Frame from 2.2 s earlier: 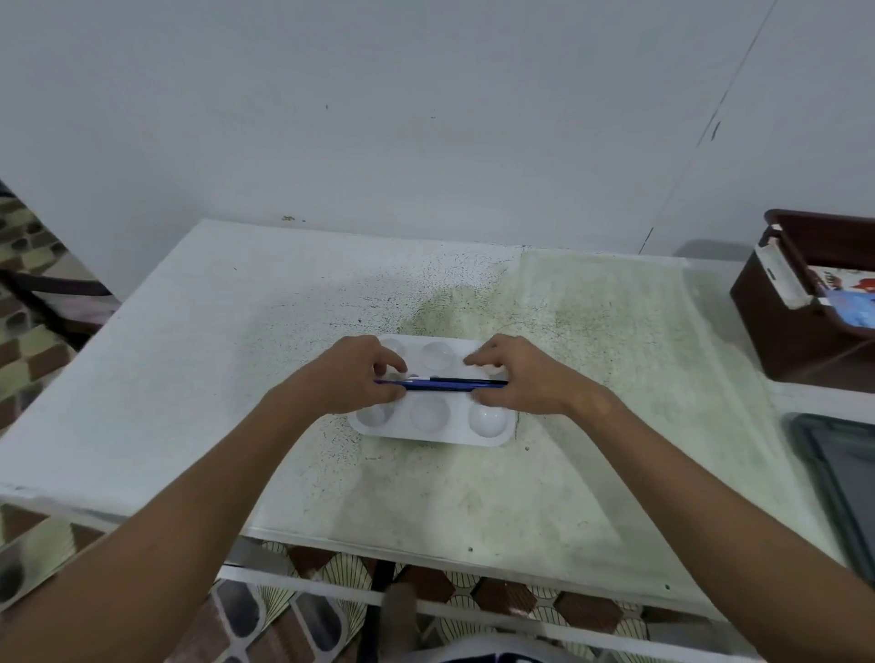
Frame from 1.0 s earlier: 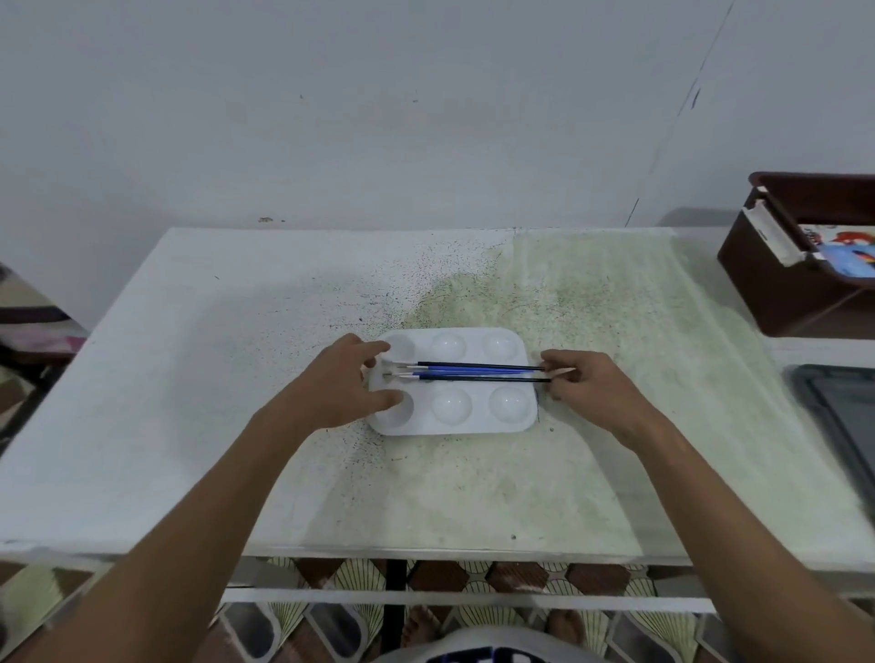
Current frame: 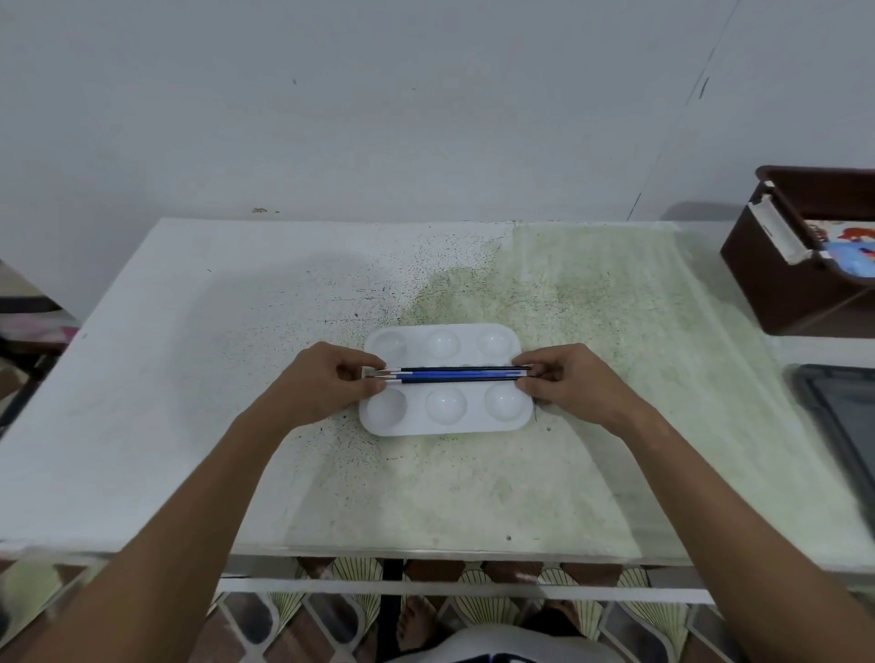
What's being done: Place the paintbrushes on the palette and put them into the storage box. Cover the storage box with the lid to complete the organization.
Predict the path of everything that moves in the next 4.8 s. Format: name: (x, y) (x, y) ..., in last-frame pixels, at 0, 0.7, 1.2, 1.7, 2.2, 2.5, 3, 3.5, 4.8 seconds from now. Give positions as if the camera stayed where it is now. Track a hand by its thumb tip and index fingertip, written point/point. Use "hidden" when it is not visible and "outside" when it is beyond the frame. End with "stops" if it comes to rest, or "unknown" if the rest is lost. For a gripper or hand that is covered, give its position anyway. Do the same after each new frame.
blue and black paintbrushes: (448, 375) (810, 198) outside outside (874, 235) (874, 234) (870, 233) outside outside
white paint palette: (446, 381) (817, 205) outside outside outside outside (869, 245) outside outside
gray plastic lid: (845, 424) (845, 424) (845, 424) (845, 424) (845, 424) (845, 424) (845, 424) (845, 424) outside
left hand: (384, 381)/(387, 365) (717, 203)/(712, 186) outside/(866, 197) (838, 226)/(812, 217) (826, 238)/(803, 228) (830, 237)/(805, 228) (822, 235)/(795, 226) (840, 226)/(811, 204) outside
right hand: (520, 384)/(513, 363) outside outside outside outside outside outside outside outside

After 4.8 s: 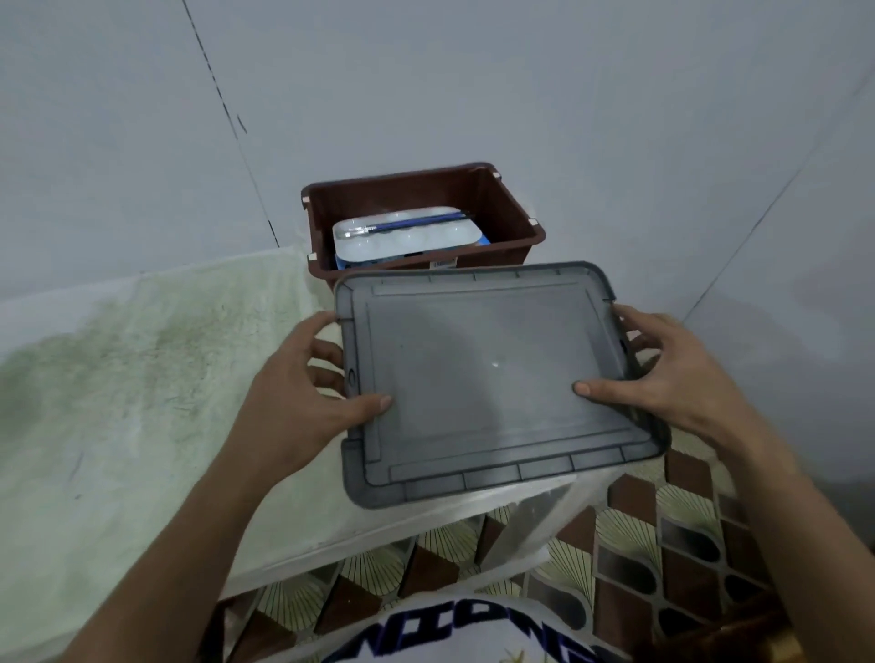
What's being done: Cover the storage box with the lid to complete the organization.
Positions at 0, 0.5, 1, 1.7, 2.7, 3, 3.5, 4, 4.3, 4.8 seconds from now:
gray plastic lid: (492, 372) (420, 40) (408, 76) (413, 189) (421, 218) (420, 216) (420, 216) (387, 223) (286, 243) (17, 310)
brown storage box: (418, 232) (418, 232) (418, 232) (418, 232) (418, 232) (418, 232) (418, 232) (393, 263) (286, 286) outside
left hand: (391, 399)/(348, 310) (276, 68)/outside (255, 62)/(273, 111) (340, 248)/(307, 196) (331, 226)/(309, 250) (331, 222)/(295, 228) (342, 220)/(316, 201) (311, 238)/(282, 204) (200, 275)/(168, 231) outside
right hand: (582, 390)/(610, 303) (540, 74)/outside (570, 22)/(525, 65) (514, 228)/(516, 175) (503, 209)/(509, 217) (499, 205)/(513, 192) (497, 208)/(505, 180) (463, 223)/(475, 192) (362, 242)/(383, 205) (97, 308)/(137, 259)

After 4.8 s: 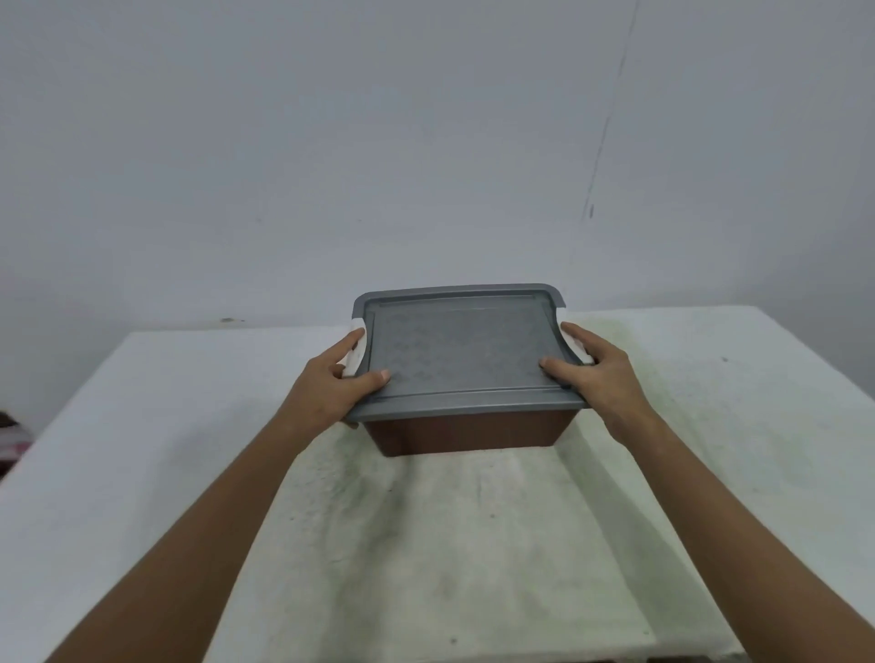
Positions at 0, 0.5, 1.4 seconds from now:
gray plastic lid: (463, 349) (389, 367) (398, 310)
brown storage box: (466, 396) (385, 419) (395, 352)
left hand: (391, 371)/(365, 324) (291, 384)/(270, 348) (339, 369)/(305, 321)
right hand: (541, 359)/(560, 321) (483, 372)/(505, 342) (456, 358)/(504, 314)

